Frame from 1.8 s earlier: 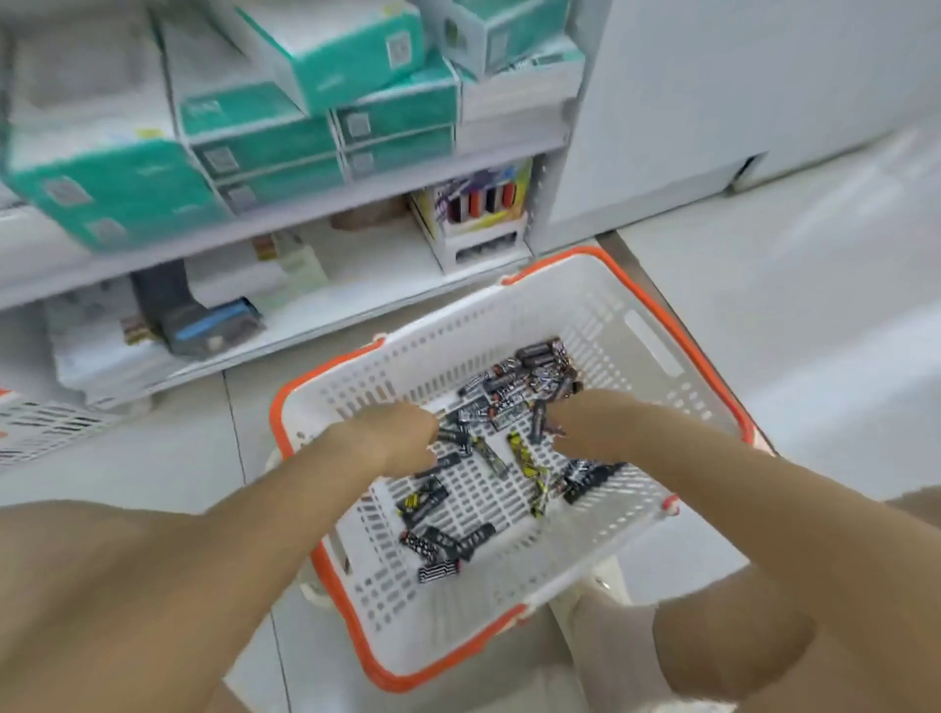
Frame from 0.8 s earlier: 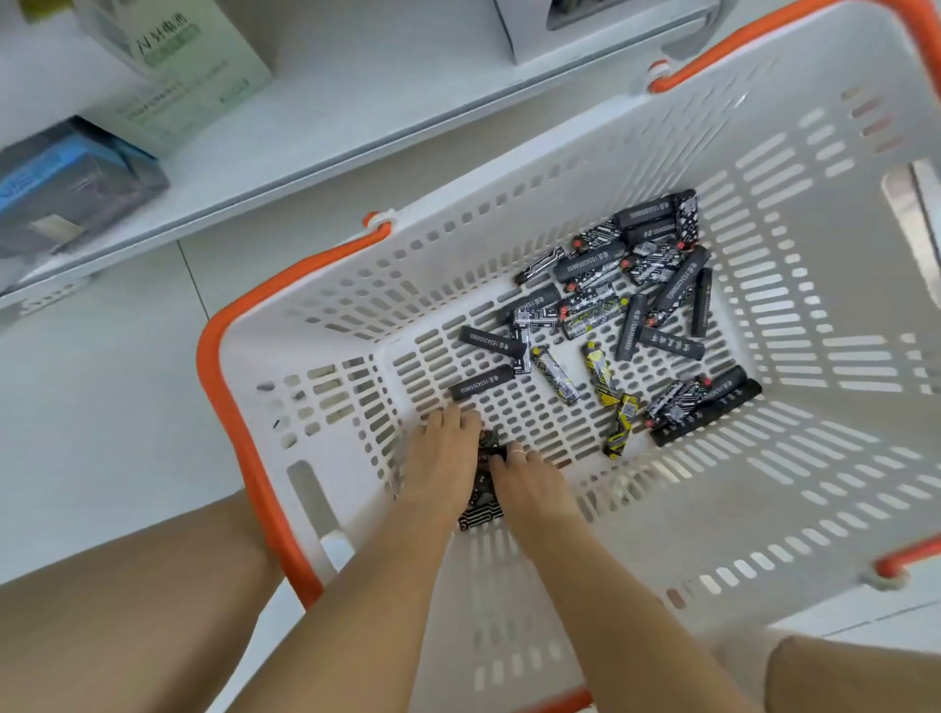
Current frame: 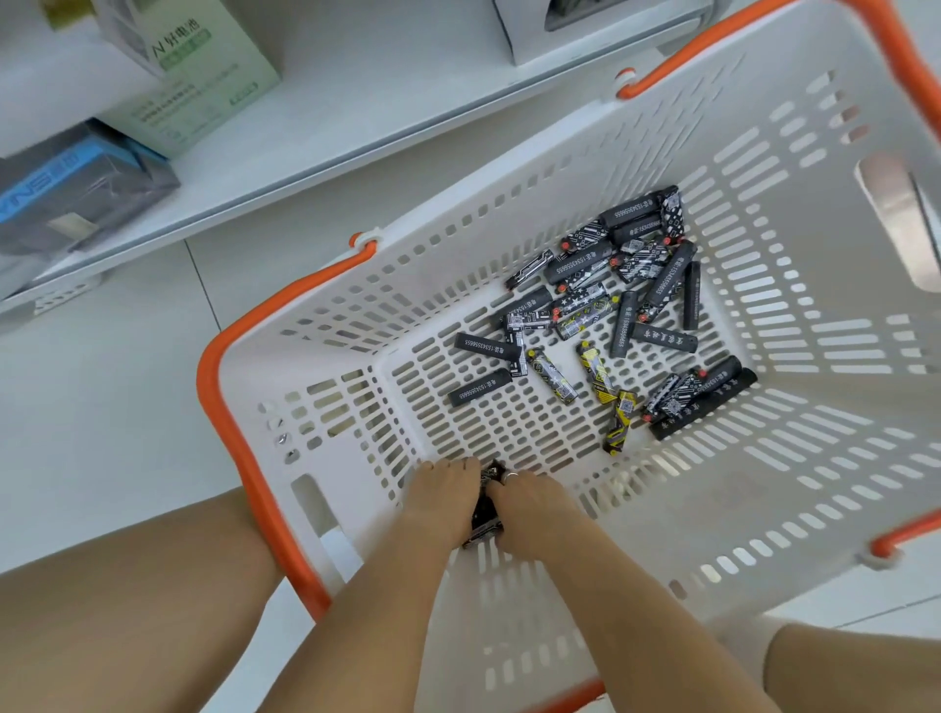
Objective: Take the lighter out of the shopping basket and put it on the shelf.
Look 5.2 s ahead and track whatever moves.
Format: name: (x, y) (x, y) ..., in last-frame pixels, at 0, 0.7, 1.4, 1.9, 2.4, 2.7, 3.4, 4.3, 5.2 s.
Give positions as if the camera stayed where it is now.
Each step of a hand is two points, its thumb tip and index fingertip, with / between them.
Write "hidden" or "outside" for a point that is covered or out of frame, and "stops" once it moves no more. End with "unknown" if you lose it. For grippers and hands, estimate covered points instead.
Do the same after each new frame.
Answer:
bunch of black and patterned lighters: (487, 501) (503, 498) (513, 483) (538, 489) hidden hidden hidden hidden hidden
white-dotted black lighter with red button: hidden hidden (510, 548) (511, 612) outside hidden hidden hidden hidden
left hand: (459, 505)/(468, 467) (491, 520)/(492, 512) (512, 508)/(522, 497) (531, 480)/(539, 465) (815, 282)/(843, 327) unknown
right hand: (501, 518)/(494, 493) (528, 500)/(521, 501) (530, 495)/(530, 489) (528, 427)/(518, 436) unknown

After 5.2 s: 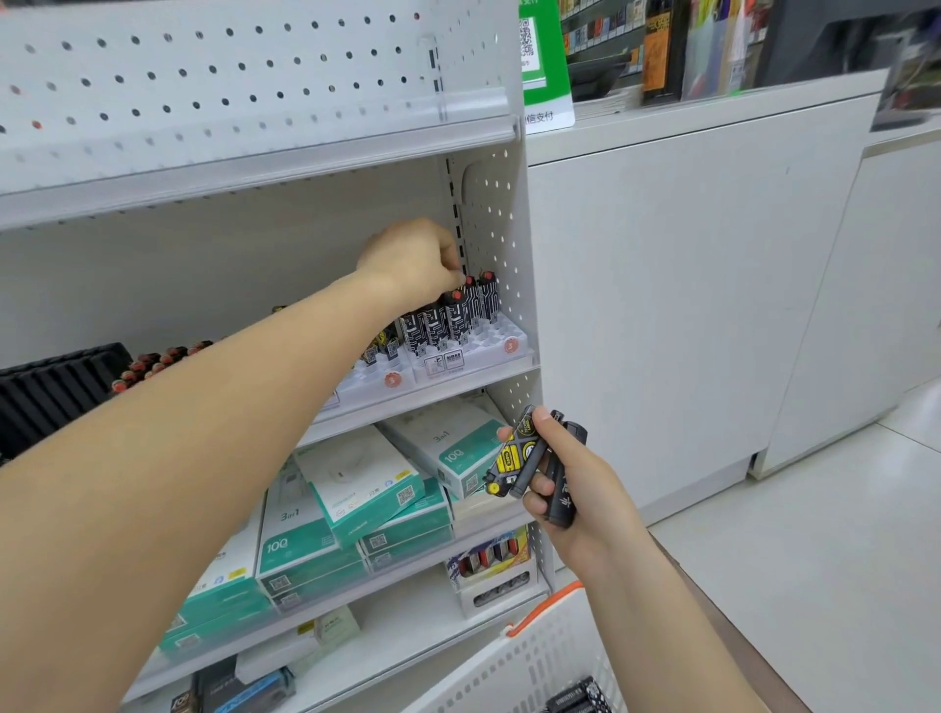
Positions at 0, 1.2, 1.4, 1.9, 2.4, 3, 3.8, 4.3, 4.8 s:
bunch of black and patterned lighters: (538, 462) (547, 458) (544, 458) (540, 459) (505, 463) (439, 492) (463, 501) (460, 502) (460, 484)
yellow and black lighter: (509, 460) (517, 455) (514, 456) (511, 455) (474, 453) (361, 436) (278, 332) (286, 343) (282, 353)
black lighter with white lettering: hidden hidden hidden hidden hidden (388, 515) (412, 526) (412, 522) (402, 501)
left hand: (464, 276)/(454, 280) (450, 261)/(437, 278) (455, 268)/(441, 269) (458, 265)/(431, 291) (495, 470)/(485, 431) (348, 426)/(361, 415) (272, 318)/(283, 290) (269, 317)/(279, 307) (372, 439)/(384, 403)
right hand: (529, 409)/(505, 433) (539, 405)/(515, 429) (535, 405)/(509, 427) (531, 408)/(506, 430) (499, 414)/(497, 439) (413, 444)/(400, 461) (427, 459)/(426, 465) (422, 460)/(424, 465) (434, 443)/(436, 439)

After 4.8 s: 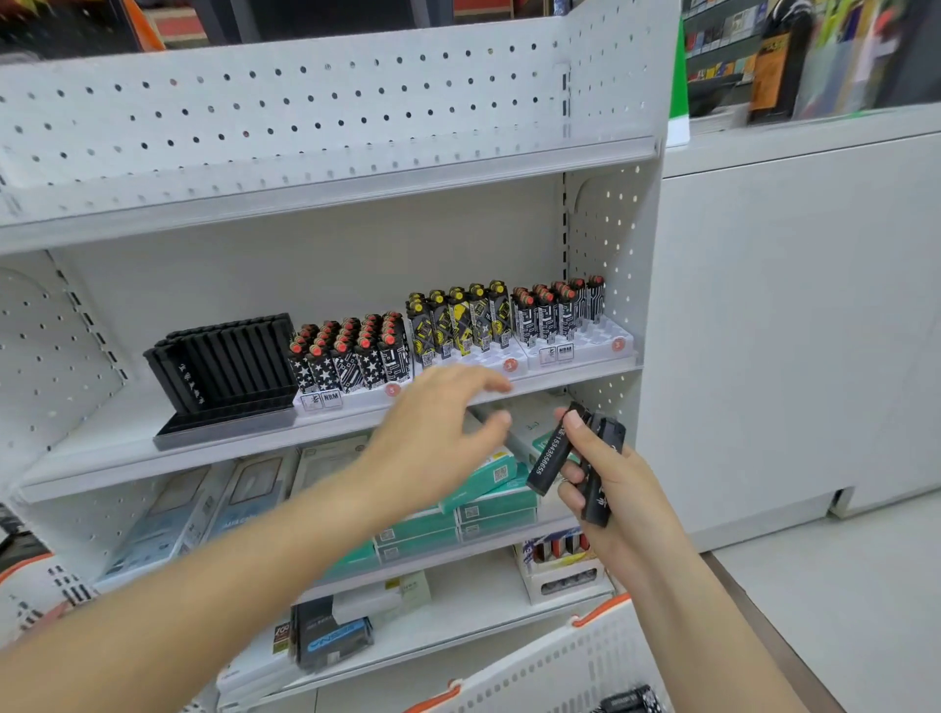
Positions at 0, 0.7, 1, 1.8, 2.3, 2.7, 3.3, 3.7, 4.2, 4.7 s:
bunch of black and patterned lighters: (579, 459) (521, 481) (511, 494) (435, 523) (430, 528) (450, 524) (431, 523) (391, 571) (392, 500) (233, 409)
black lighter with white lettering: (553, 457) (398, 442) (185, 357) (193, 372) (187, 372) (189, 376) (181, 377) stops
black lighter with white lettering: hidden hidden hidden (417, 510) (409, 512) (428, 508) (402, 501) (354, 553) (316, 516) (189, 456)
left hand: (509, 409)/(516, 381) (403, 439)/(422, 394) (179, 339)/(158, 315) (195, 361)/(167, 338) (187, 337)/(171, 329) (192, 336)/(186, 329) (220, 337)/(223, 326) (323, 552)/(354, 520) (342, 513)/(342, 478) (216, 446)/(166, 414)
right hand: (563, 418)/(553, 418) (470, 447)/(469, 443) (463, 454)/(468, 460) (404, 489)/(397, 480) (405, 505)/(391, 487) (421, 493)/(405, 478) (394, 512)/(385, 488) (351, 522)/(322, 552) (351, 485)/(340, 508) (179, 427)/(184, 422)

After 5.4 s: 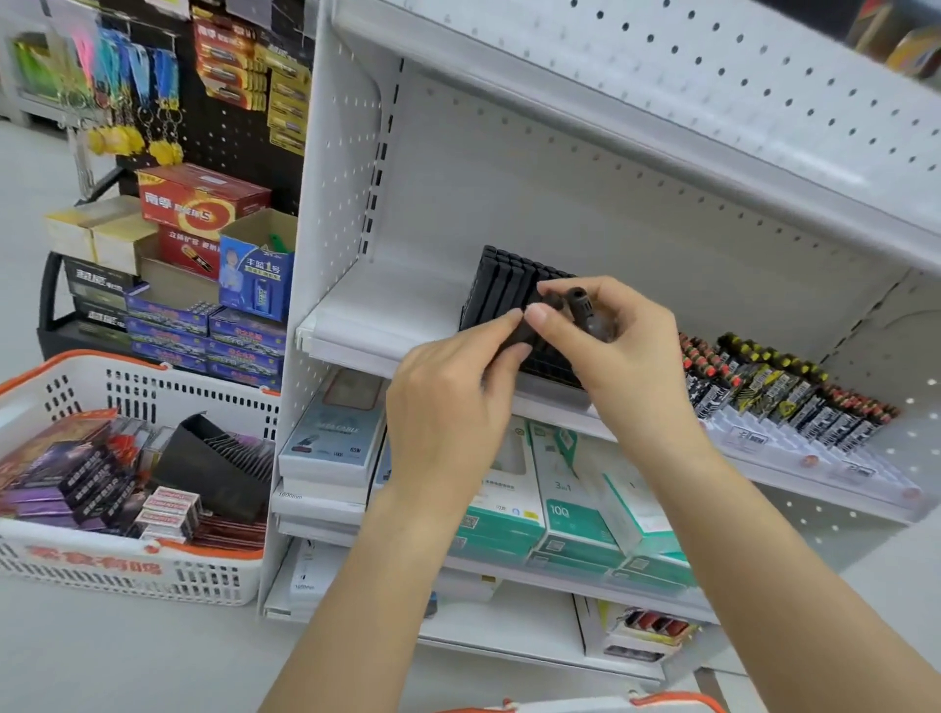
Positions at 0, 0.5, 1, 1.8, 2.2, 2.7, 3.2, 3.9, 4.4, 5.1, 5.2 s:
bunch of black and patterned lighters: (584, 312) (560, 295) (559, 285) hidden hidden hidden hidden hidden hidden hidden hidden
black lighter with white lettering: (529, 323) (521, 314) (522, 306) hidden hidden hidden hidden hidden hidden hidden hidden
left hand: (518, 340)/(514, 308) (487, 335)/(459, 330) (487, 337)/(463, 331) (485, 339)/(471, 346) (487, 339)/(471, 347) (493, 335)/(486, 315) outside outside outside outside outside
right hand: (528, 306)/(533, 287) (518, 284)/(533, 263) (527, 268)/(523, 290) (571, 279)/(571, 256) (532, 289)/(552, 274) (620, 368)/(610, 350) outside outside outside outside outside

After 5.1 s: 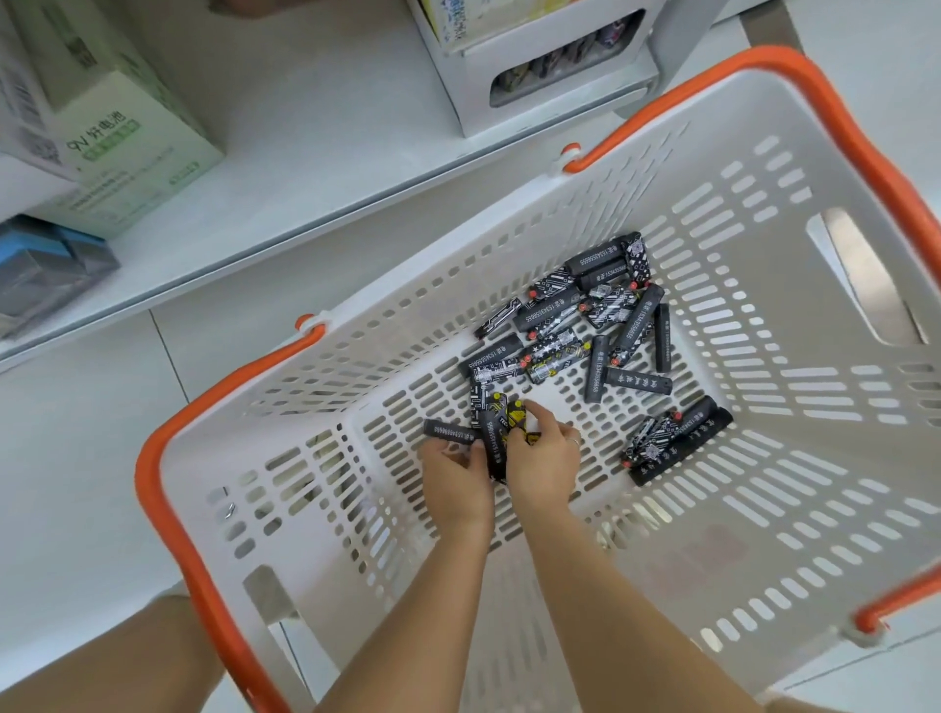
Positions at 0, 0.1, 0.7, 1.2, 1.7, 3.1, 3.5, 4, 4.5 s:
bunch of yellow and black lighters: (503, 432) (504, 431) (493, 431) (505, 431) (515, 451) (587, 463) (580, 453) (620, 521) hidden
yellow patterned lighter: hidden hidden hidden hidden hidden (545, 521) (482, 425) (404, 452) hidden
dark gray lighter with white lettering: (451, 432) (450, 426) (446, 412) (395, 406) (395, 406) (395, 406) (395, 406) hidden hidden
left hand: (473, 441)/(453, 446) (472, 433)/(459, 437) (515, 439)/(505, 433) (519, 443)/(514, 433) (521, 467)/(523, 463) (536, 534)/(526, 532) (497, 451)/(503, 449) (428, 478)/(452, 491) unknown
right hand: (522, 428)/(527, 398) (518, 427)/(525, 397) (502, 424)/(499, 404) (511, 439)/(499, 435) (491, 436)/(495, 444) (622, 439)/(605, 438) (610, 401)/(590, 414) (649, 424)/(626, 438) unknown

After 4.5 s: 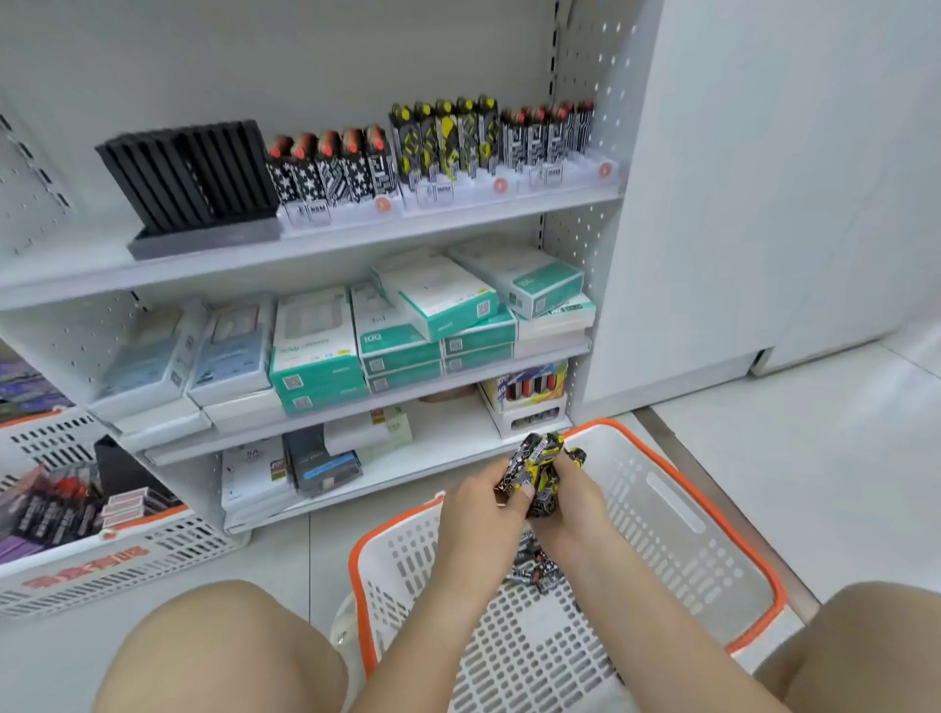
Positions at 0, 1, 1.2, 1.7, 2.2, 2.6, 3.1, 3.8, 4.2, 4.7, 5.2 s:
bunch of yellow and black lighters: (541, 473) (457, 374) (457, 362) (516, 330) (548, 319) (545, 315) (546, 324) (513, 334) (484, 356) (491, 349) (517, 331)
yellow patterned lighter: (518, 468) (426, 364) (409, 320) (428, 118) (431, 146) (409, 147) stops
white-dotted black lighter with red button: hidden hidden (439, 350) (498, 315) (529, 302) (525, 294) (509, 268) (432, 253) (261, 144) (281, 174) (298, 168)
left hand: (529, 479)/(528, 459) (449, 378)/(435, 323) (427, 330)/(421, 273) (433, 82)/(420, 62) (440, 123)/(424, 96) (500, 169)/(496, 163) (501, 248)/(517, 236) (420, 260)/(432, 227) (249, 135)/(242, 107) (272, 163)/(280, 141) (346, 191)/(336, 132)
right hand: (549, 448)/(524, 452) (431, 338)/(422, 349) (437, 323)/(430, 336) (504, 289)/(491, 309) (538, 276)/(517, 297) (536, 267)/(512, 287) (526, 278)/(513, 288) (467, 316)/(471, 309) (438, 344)/(444, 337) (450, 331)/(452, 331) (476, 299)/(473, 306)

